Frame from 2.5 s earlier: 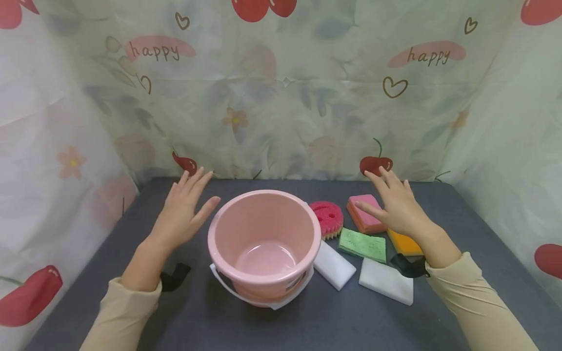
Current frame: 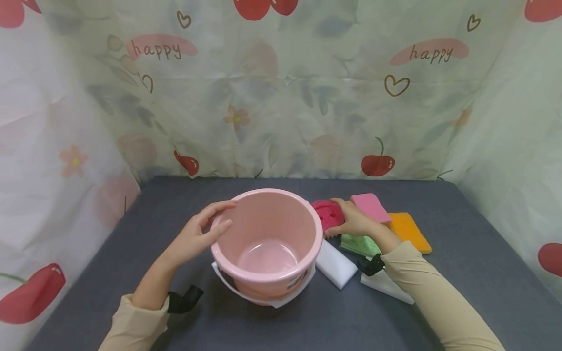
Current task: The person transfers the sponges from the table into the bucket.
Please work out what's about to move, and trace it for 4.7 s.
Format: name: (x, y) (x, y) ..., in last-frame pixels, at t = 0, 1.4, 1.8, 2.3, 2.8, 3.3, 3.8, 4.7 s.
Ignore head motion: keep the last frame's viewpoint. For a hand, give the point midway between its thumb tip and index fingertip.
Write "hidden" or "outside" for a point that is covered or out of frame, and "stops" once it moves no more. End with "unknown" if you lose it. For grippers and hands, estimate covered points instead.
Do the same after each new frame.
round pink smiley sponge: (328, 216) (332, 202) (335, 198) (337, 192) (337, 189) (335, 183) (332, 180) (318, 186)
right hand: (327, 214) (336, 199) (339, 195) (342, 193) (343, 189) (341, 184) (339, 182) (326, 188)

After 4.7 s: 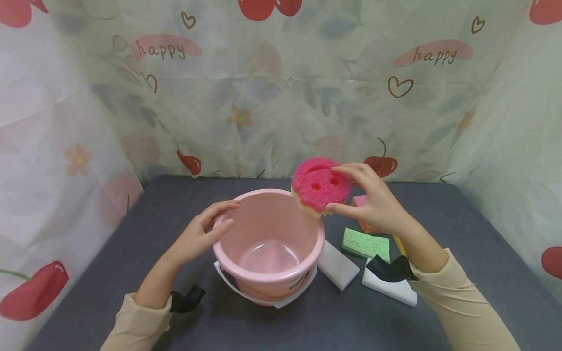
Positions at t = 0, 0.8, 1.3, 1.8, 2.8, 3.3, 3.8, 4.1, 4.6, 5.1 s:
round pink smiley sponge: (321, 186) (295, 207) (283, 221) (278, 226) (274, 231) (280, 258) stops
right hand: (329, 189) (305, 210) (293, 223) (288, 227) (285, 231) (284, 231) (289, 226) (298, 219) (315, 210) (336, 203)

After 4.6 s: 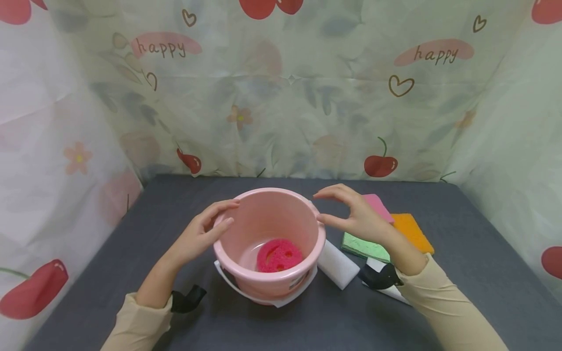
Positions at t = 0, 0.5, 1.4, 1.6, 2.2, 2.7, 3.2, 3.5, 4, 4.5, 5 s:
pink and orange rectangular sponge: (377, 208) (377, 208) (377, 208) (377, 208) (373, 210) (373, 207) (372, 203) (372, 200) (371, 195) (369, 188) (366, 183)
right hand: (316, 209) (337, 202) (368, 200) (370, 202) (369, 209) (369, 212) (372, 206) (372, 203) (371, 199) (368, 194) (363, 191)

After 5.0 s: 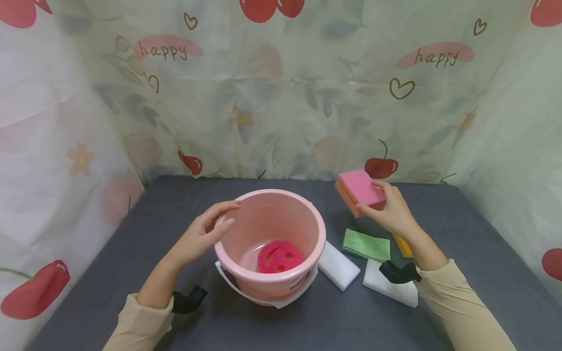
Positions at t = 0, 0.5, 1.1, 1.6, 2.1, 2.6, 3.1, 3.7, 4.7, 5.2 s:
pink and orange rectangular sponge: (360, 192) (356, 189) (353, 187) (351, 184) (349, 183) (345, 182) (340, 183) (331, 185) (307, 195) (290, 207)
right hand: (363, 193) (359, 192) (357, 190) (355, 188) (353, 187) (350, 187) (345, 189) (338, 192) (317, 204) (302, 215)

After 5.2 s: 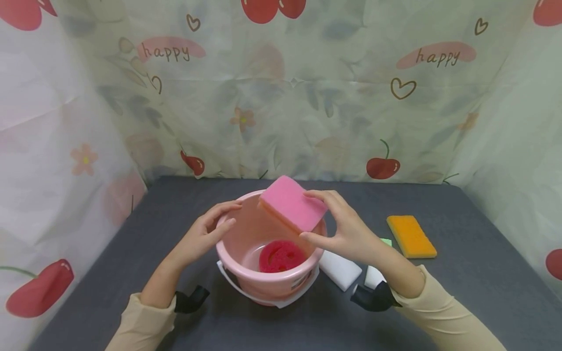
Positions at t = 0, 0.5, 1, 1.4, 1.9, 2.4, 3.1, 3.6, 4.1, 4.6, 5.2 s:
pink and orange rectangular sponge: (292, 207) (282, 216) (278, 221) (278, 223) (283, 245) (280, 253) stops
right hand: (304, 214) (293, 221) (287, 226) (287, 226) (288, 225) (293, 223) (330, 206) (360, 193) (382, 197) (394, 211) (401, 224)

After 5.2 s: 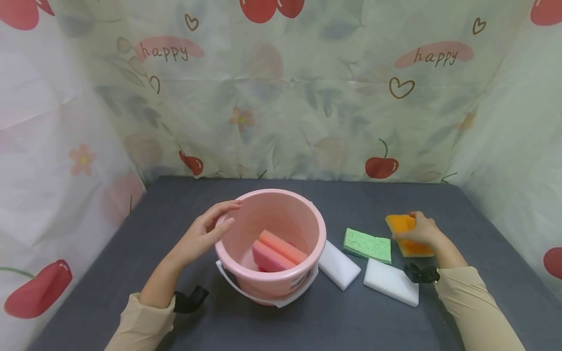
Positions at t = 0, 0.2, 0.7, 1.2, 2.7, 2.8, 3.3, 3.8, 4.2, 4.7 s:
yellow-orange rectangular sponge: (408, 235) (408, 234) (403, 228) (394, 219) (374, 202) (373, 201) (369, 200) (361, 197) (356, 196) (347, 197)
right hand: (399, 223) (400, 226) (396, 220) (389, 213) (372, 197) (372, 197) (368, 194) (363, 193) (359, 193) (351, 193)

